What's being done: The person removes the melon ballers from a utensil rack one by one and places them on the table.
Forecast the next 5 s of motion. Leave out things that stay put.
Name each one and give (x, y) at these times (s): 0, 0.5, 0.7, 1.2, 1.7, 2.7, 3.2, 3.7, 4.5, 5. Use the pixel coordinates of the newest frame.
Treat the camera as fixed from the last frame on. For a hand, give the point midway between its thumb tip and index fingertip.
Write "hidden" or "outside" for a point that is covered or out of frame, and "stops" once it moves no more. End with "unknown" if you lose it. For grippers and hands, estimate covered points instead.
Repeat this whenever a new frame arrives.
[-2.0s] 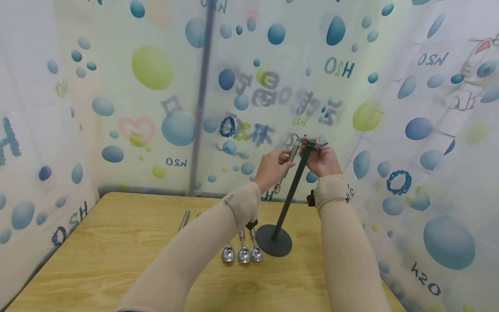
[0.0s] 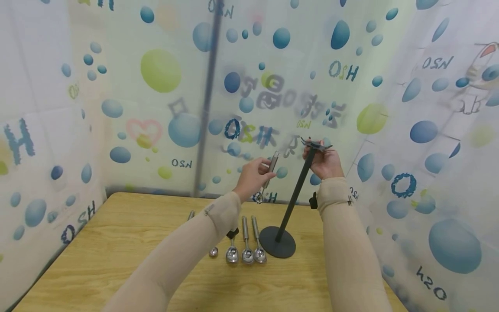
small steel melon baller: (268, 176) (261, 179) (259, 180) (250, 182) (240, 184) (223, 188) (217, 192) (211, 195) (202, 197) (192, 201)
left hand: (271, 170) (264, 172) (262, 173) (253, 174) (242, 177) (224, 183) (218, 187) (213, 190) (203, 191) (194, 192)

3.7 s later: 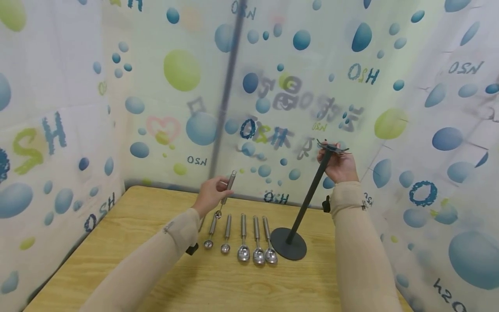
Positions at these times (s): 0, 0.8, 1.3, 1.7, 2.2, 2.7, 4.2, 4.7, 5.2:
small steel melon baller: (226, 193) (217, 195) (207, 198) (198, 202) (191, 207) (188, 214) (187, 221) stops
left hand: (227, 188) (218, 189) (209, 189) (201, 193) (193, 198) (190, 204) (189, 214) stops

